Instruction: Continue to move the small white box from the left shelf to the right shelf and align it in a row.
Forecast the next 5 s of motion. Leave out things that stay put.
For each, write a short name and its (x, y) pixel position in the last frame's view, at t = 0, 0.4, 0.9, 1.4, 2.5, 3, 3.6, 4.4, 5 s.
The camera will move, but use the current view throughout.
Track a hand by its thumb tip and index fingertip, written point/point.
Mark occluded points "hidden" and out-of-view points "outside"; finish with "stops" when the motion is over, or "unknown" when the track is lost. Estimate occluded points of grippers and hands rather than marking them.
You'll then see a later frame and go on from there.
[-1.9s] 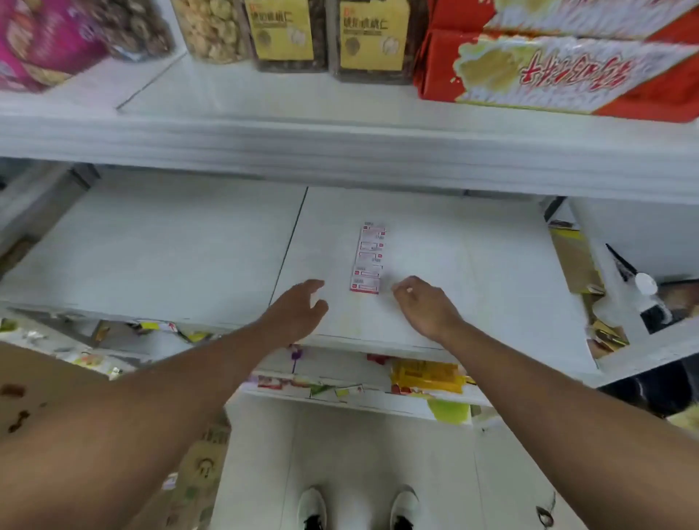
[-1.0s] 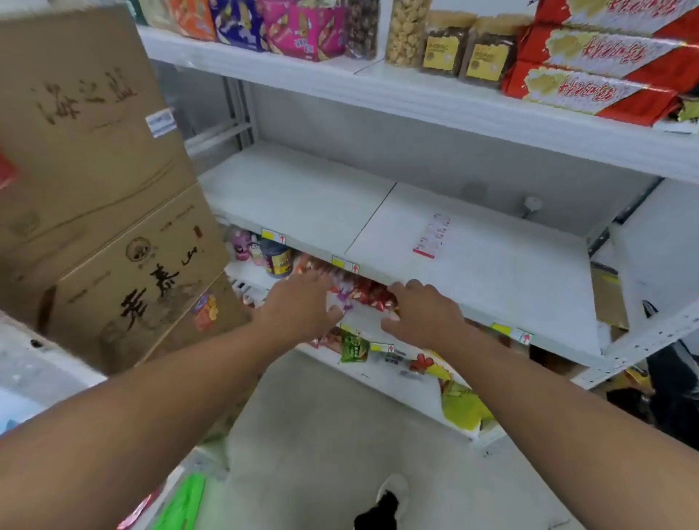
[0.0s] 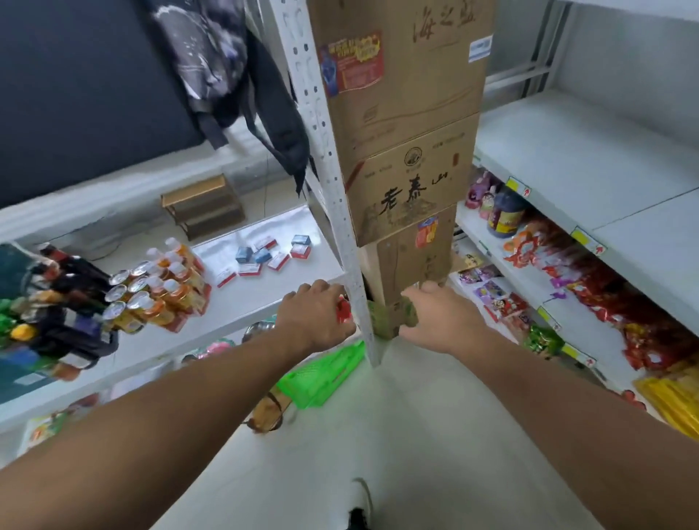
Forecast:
small white and red box: (225, 278) (225, 278) (225, 278) (225, 278) (231, 282) (228, 262) (272, 267) (497, 317) (611, 317)
small white and red box: (277, 260) (277, 260) (277, 260) (277, 260) (270, 266) (269, 251) (312, 274) (578, 381) (689, 387)
left hand: (358, 319)/(342, 290) (259, 336)/(248, 311) (199, 333)/(191, 317) (214, 291)/(204, 275) (234, 283)/(223, 280) (226, 267)/(221, 254) (268, 275)/(271, 255) (487, 331)/(504, 312) (601, 328)/(624, 305)
right hand: (400, 329)/(407, 301) (299, 333)/(304, 300) (242, 341)/(255, 314) (255, 286)/(257, 260) (273, 270)/(267, 260) (269, 253)/(266, 242) (307, 282)/(313, 269) (582, 396)/(591, 375) (689, 402)/outside

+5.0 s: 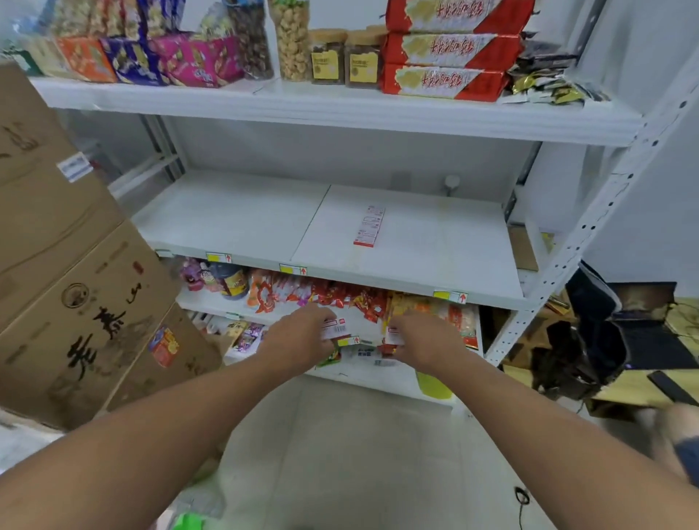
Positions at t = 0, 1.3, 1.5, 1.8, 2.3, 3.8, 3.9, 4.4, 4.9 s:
small white and red box: (334, 327) (353, 250) (359, 246) (363, 244) (359, 242) (366, 237) stops
small white and red box: (393, 335) (385, 267) (386, 266) (383, 269) (356, 261) (365, 247) stops
left hand: (334, 340)/(334, 313) (348, 254)/(353, 243) (354, 250)/(359, 241) (355, 250)/(361, 242) (326, 258)/(331, 252) (357, 230)/(359, 233) (354, 226)/(351, 229) (325, 239)/(327, 225) (326, 244)/(320, 228)
right hand: (399, 346)/(395, 329) (383, 269)/(384, 261) (386, 267)/(385, 258) (384, 269)/(384, 262) (357, 259)/(356, 249) (372, 223)/(366, 227) (372, 223)/(367, 229) (352, 251)/(369, 240) (363, 248)/(371, 229)

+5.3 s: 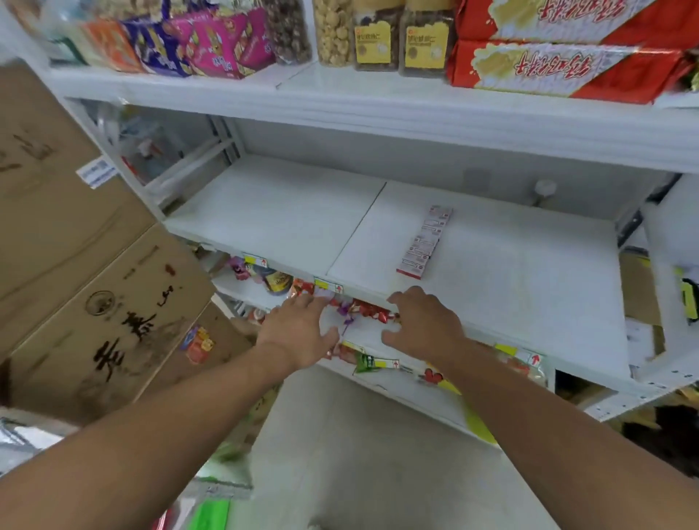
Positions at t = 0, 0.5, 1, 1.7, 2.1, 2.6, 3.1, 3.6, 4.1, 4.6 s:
left hand: (337, 326)/(326, 296) (169, 429)/(162, 395) outside outside outside outside outside outside outside outside
right hand: (383, 331)/(389, 299) (207, 427)/(226, 377) outside outside outside outside outside outside outside outside

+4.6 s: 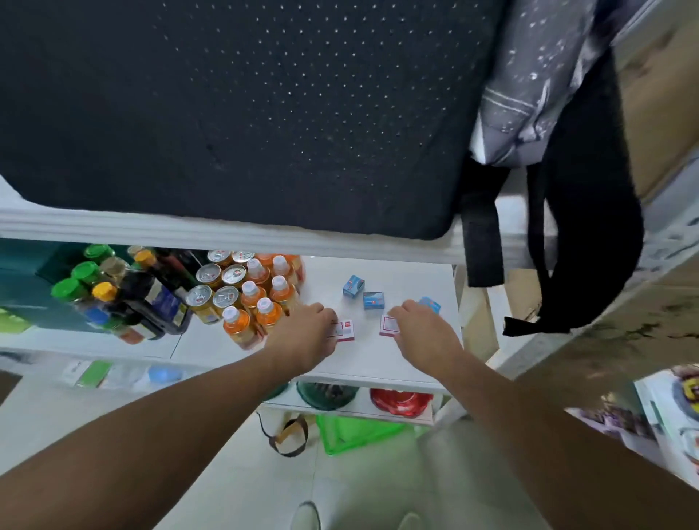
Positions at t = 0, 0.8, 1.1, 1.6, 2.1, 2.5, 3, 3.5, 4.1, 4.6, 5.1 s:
small white and red box: (342, 330) (386, 430) (488, 523) outside outside outside outside outside outside outside outside
small white and red box: (390, 326) (464, 476) outside outside outside outside outside outside outside outside outside
left hand: (337, 332)/(336, 316) (378, 437)/(387, 409) outside/(484, 502) outside outside outside outside outside outside outside outside
right hand: (399, 332)/(392, 314) (466, 501)/(468, 482) outside outside outside outside outside outside outside outside outside

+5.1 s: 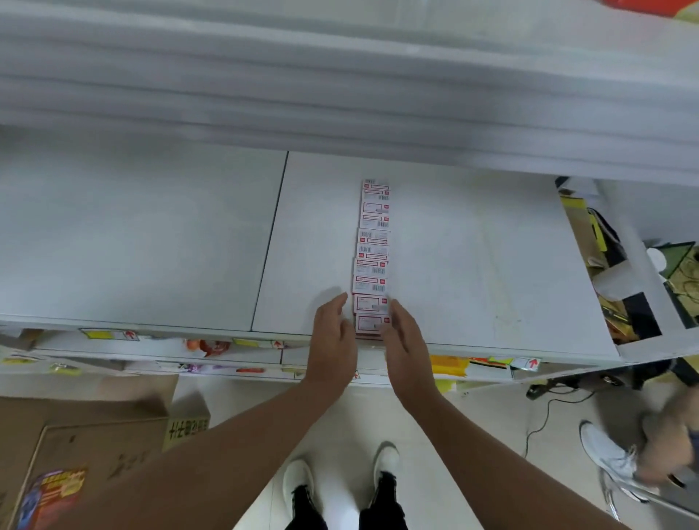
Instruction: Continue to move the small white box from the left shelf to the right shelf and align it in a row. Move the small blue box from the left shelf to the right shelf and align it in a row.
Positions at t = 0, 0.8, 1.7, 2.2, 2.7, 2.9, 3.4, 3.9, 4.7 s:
small white and red box: (370, 269) (372, 238) stops
small white and red box: (369, 285) (372, 255) stops
small white and red box: (370, 304) (374, 272) stops
small white and red box: (370, 325) (375, 288) stops
row of small white and red boxes: (374, 220) (374, 194) stops
left hand: (344, 319)/(343, 296) (362, 272)/(372, 264) (330, 346)/(314, 314) (250, 474)/(223, 417) outside outside outside unknown
right hand: (384, 326)/(384, 299) (391, 272)/(381, 260) (381, 335)/(381, 292) (342, 450)/(341, 352) outside outside outside unknown

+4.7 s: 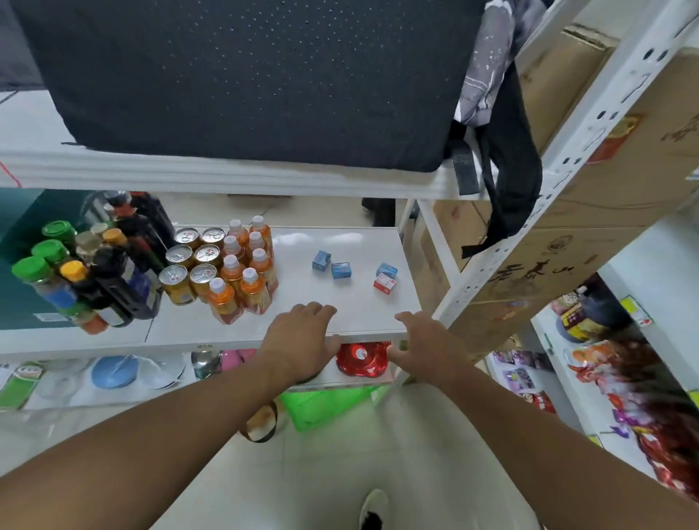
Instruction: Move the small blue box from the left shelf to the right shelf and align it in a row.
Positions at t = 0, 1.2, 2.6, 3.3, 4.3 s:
small white and red box: (384, 283) (378, 284) (419, 315) (554, 434) outside
small blue box: (341, 270) (345, 270) (370, 300) (494, 378) outside
left hand: (336, 334)/(332, 306) (344, 275)/(342, 259) (369, 303)/(376, 288) (489, 389)/(500, 372) outside
right hand: (384, 347)/(396, 314) (378, 282)/(381, 274) (421, 323)/(418, 297) (547, 441)/(556, 419) outside

